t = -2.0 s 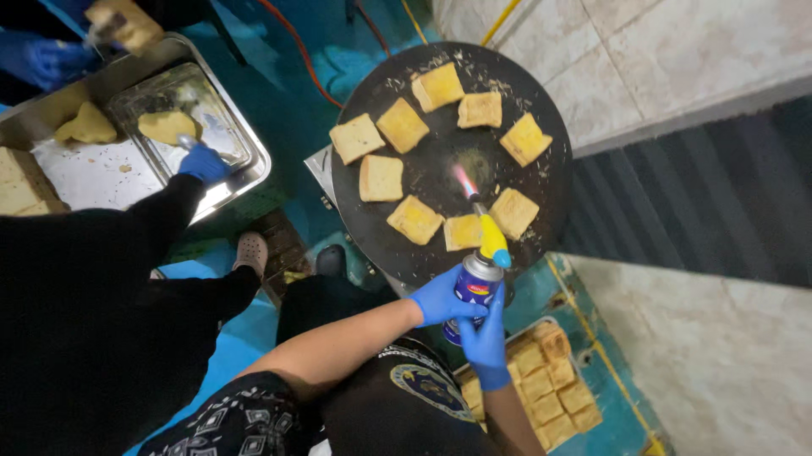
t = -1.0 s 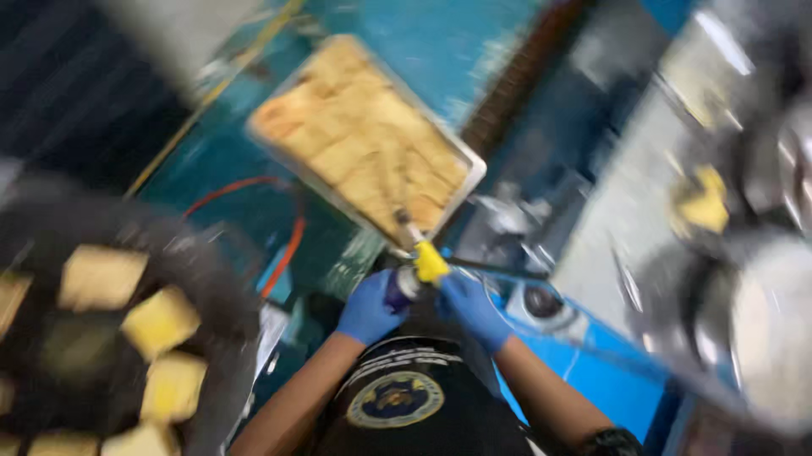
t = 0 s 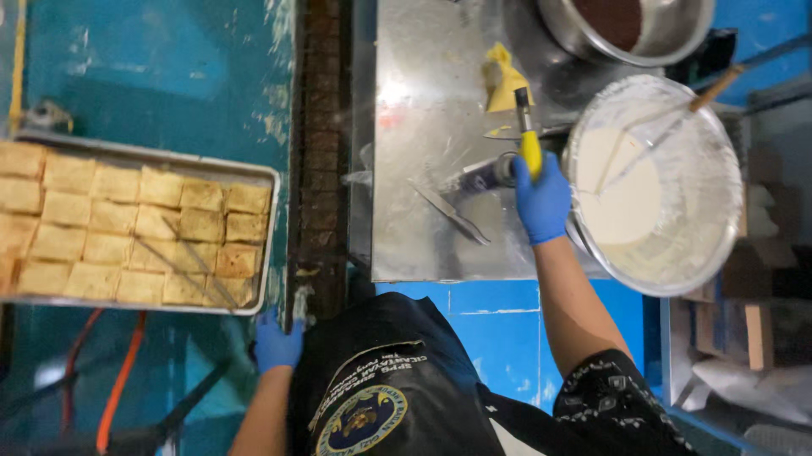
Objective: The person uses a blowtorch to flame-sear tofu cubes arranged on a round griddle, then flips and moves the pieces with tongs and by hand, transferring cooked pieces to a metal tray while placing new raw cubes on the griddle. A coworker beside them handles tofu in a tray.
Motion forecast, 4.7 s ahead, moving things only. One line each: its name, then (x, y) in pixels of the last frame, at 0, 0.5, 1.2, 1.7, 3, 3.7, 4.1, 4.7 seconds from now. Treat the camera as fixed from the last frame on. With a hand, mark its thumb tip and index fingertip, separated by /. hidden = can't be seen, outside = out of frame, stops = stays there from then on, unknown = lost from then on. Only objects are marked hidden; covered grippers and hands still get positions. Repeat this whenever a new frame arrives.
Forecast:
metal tongs: (190, 263) (183, 278) (217, 297) (109, 403) outside (274, 269) (284, 247) (299, 243)
yellow-topped tofu square: outside outside outside outside outside (238, 254) (257, 229) (254, 229)
left hand: (300, 319)/(274, 307) (244, 287)/(212, 302) (291, 303)/(296, 302) (253, 355)/(257, 351) outside (244, 287)/(213, 277) (235, 343)/(226, 327) (250, 326)/(245, 319)
right hand: (517, 161)/(537, 161) (583, 178)/(600, 169) (335, 288)/(325, 269) (209, 355)/(194, 350) (157, 390)/(158, 378) (329, 273)/(327, 273) (320, 256)/(326, 256) (332, 249)/(349, 250)

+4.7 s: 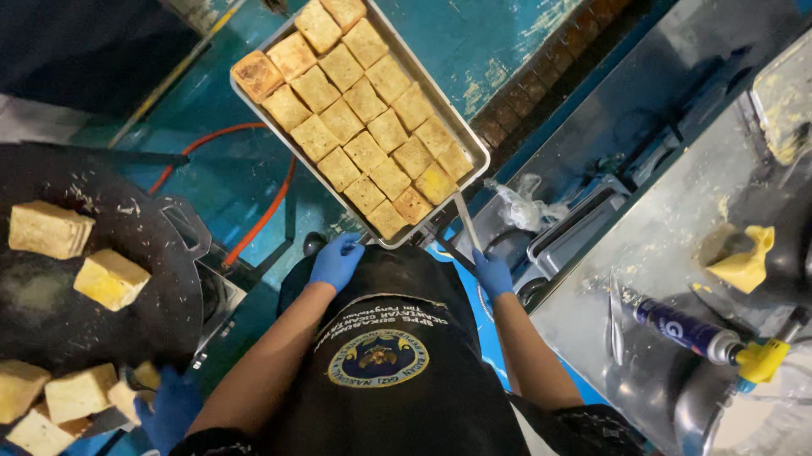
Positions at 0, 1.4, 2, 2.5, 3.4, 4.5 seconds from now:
metal tongs: (468, 228) (226, 253) (289, 231) (501, 211) (474, 192) (512, 174)
yellow-topped tofu square: (112, 279) (121, 270) (218, 230) (489, 175) (457, 164) (449, 172)
left hand: (361, 247)/(358, 236) (133, 244)/(122, 233) (193, 252)/(193, 242) (317, 257)/(322, 246) (356, 264)/(358, 254) (374, 258)/(375, 254)
right hand: (470, 244)/(475, 252) (259, 266)/(273, 257) (323, 247)/(326, 233) (498, 228)/(500, 230) (479, 209)/(487, 207) (514, 193)/(518, 208)

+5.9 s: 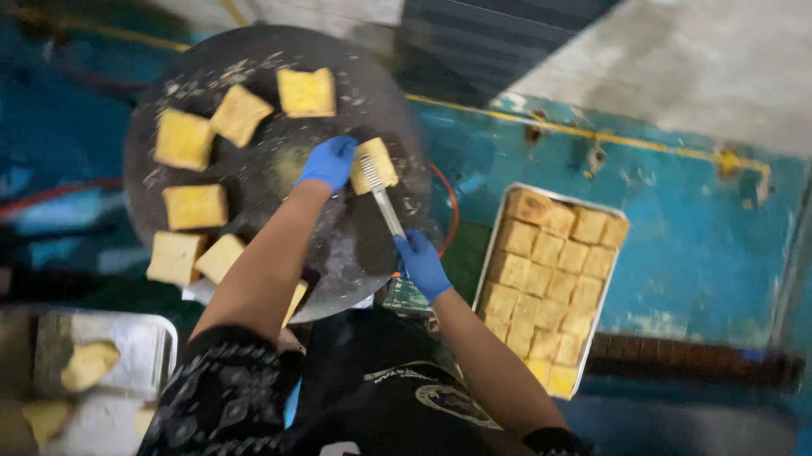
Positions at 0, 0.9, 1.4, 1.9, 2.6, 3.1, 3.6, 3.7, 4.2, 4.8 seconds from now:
metal tongs: (386, 205) (525, 238) (521, 245) (493, 240) (379, 94) (350, 83) (343, 86) (341, 87) (407, 135) (547, 286)
pale golden tofu square: (373, 166) (538, 207) (528, 209) stops
yellow-topped tofu square: (306, 92) (306, 92) (306, 92) (306, 92) (306, 92) (266, 88) (267, 90) (269, 90) (360, 102) (579, 255)
left hand: (359, 136)/(360, 132) (434, 324)/(437, 313) (437, 326)/(442, 316) (434, 307)/(436, 299) (363, 300)/(368, 288) (345, 293)/(348, 282) (337, 296)/(340, 284) (334, 295)/(338, 284) (370, 297)/(374, 285) (432, 320)/(438, 311)
right hand: (392, 233)/(390, 232) (518, 255)/(510, 256) (519, 267)/(510, 270) (505, 281)/(496, 279) (409, 106)/(416, 110) (378, 88)/(378, 87) (364, 86)/(371, 94) (359, 87)/(370, 96) (435, 162)/(432, 163) (537, 304)/(523, 304)

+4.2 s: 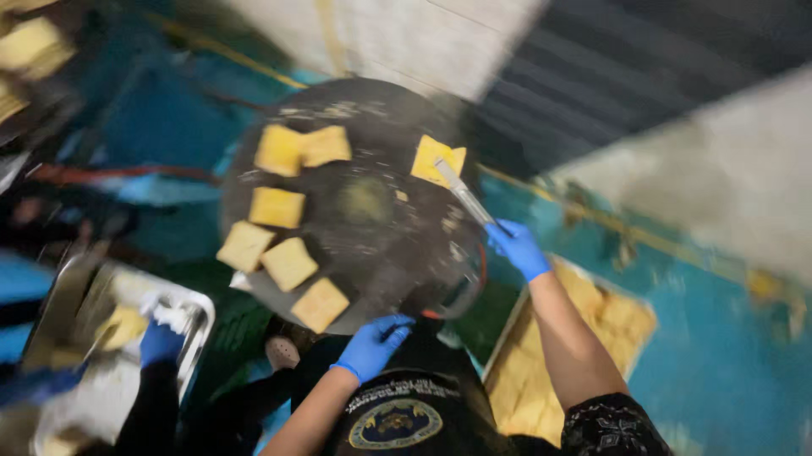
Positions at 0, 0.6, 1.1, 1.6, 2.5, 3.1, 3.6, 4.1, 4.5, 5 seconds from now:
metal tongs: (467, 196) (567, 368) (566, 327) (556, 350) (569, 314) (394, 151) (385, 148) (379, 174) (513, 292) (603, 367)
yellow-topped tofu square: (438, 161) (606, 344) (602, 306) (592, 306) stops
lightly browned tofu square: (326, 146) (326, 146) (326, 146) (326, 146) (326, 146) (326, 146) (313, 148) (320, 157) (503, 242) (637, 346)
left hand: (404, 332)/(409, 321) (455, 370)/(461, 363) (462, 372)/(466, 364) (470, 376)/(474, 369) (469, 354)/(471, 349) (392, 326)/(396, 315) (376, 327)/(382, 318) (384, 328)/(389, 317) (422, 353)/(430, 345) (457, 375)/(462, 370)
right hand: (487, 225)/(483, 225) (555, 384)/(539, 380) (556, 336)/(541, 334) (547, 365)/(535, 365) (557, 346)/(546, 344) (415, 160)/(423, 165) (406, 149)/(411, 150) (405, 187)/(411, 187) (525, 332)/(523, 329) (593, 386)/(579, 386)

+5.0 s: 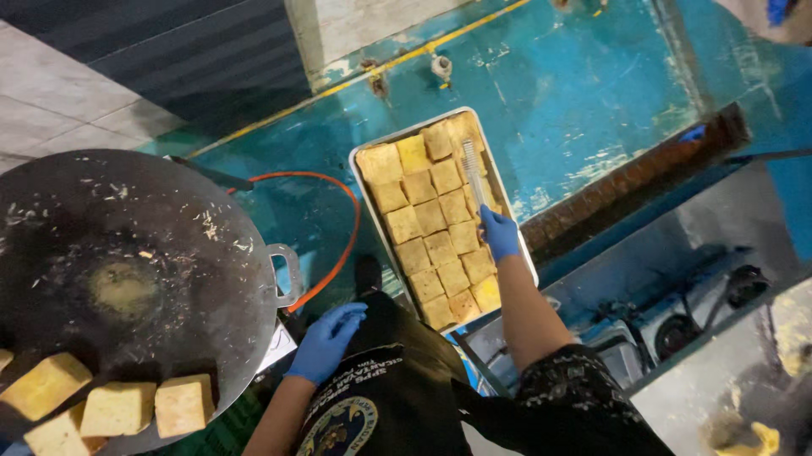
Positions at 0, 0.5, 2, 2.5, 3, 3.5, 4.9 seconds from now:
metal tongs: (476, 181) (452, 179) (101, 307) (118, 292) (119, 299) (96, 301) (489, 187)
lightly browned tofu square: (467, 147) (436, 140) hidden hidden hidden hidden (429, 140)
yellow-topped tofu square: outside outside outside (6, 329) (7, 328) outside (476, 145)
left hand: (357, 321)/(363, 310) (348, 324)/(351, 311) outside (9, 323)/(6, 313) (10, 323)/(6, 318) (14, 322)/outside (350, 316)/(357, 302)
right hand: (481, 203)/(476, 211) (454, 195)/(452, 206) (123, 303)/(151, 295) (140, 294)/(163, 292) (144, 297)/(170, 294) (128, 306)/(144, 305) (492, 213)/(486, 222)

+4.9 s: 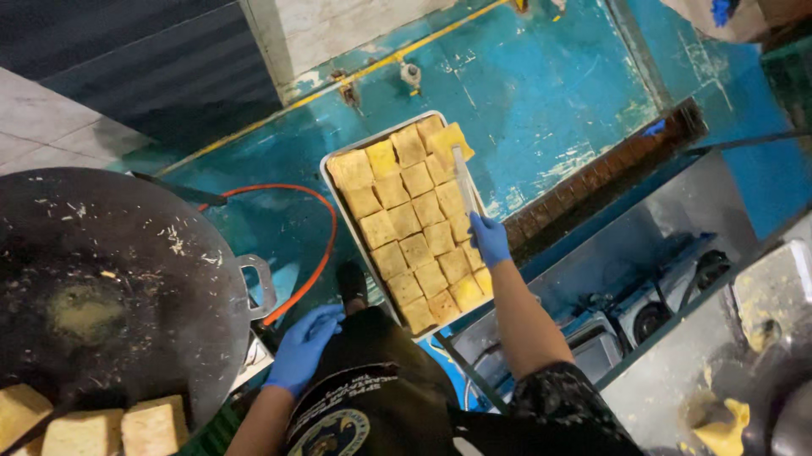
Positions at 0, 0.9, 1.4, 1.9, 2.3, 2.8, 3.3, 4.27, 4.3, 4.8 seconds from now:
metal tongs: (466, 186) (474, 181) (274, 321) (233, 333) (251, 294) (221, 347) (202, 361) (254, 262) (260, 256) (322, 184)
yellow-topped tofu square: (449, 144) (424, 132) stops
pinkish golden tofu square: (155, 427) (155, 427) (155, 427) (120, 434) (126, 374) (78, 404) stops
pale tofu square: (82, 434) (82, 434) (82, 434) (82, 434) (82, 434) (82, 434) (78, 427) (122, 327) (124, 322) (100, 355)
left hand: (333, 323)/(339, 308) (323, 332)/(326, 320) (197, 397)/(191, 403) (183, 400)/(172, 397) (200, 337)/(191, 333) (144, 414)/(128, 426) (146, 396)/(100, 418) (189, 312)/(159, 305) (192, 306)/(159, 299) (210, 321)/(167, 308)
right hand: (470, 211)/(465, 221) (475, 201)/(470, 207) (311, 311)/(320, 306) (263, 321)/(264, 307) (284, 295)/(286, 275) (261, 334)/(275, 336) (236, 360)/(254, 357) (296, 273)/(283, 247) (301, 266)/(287, 241) (363, 223)/(357, 190)

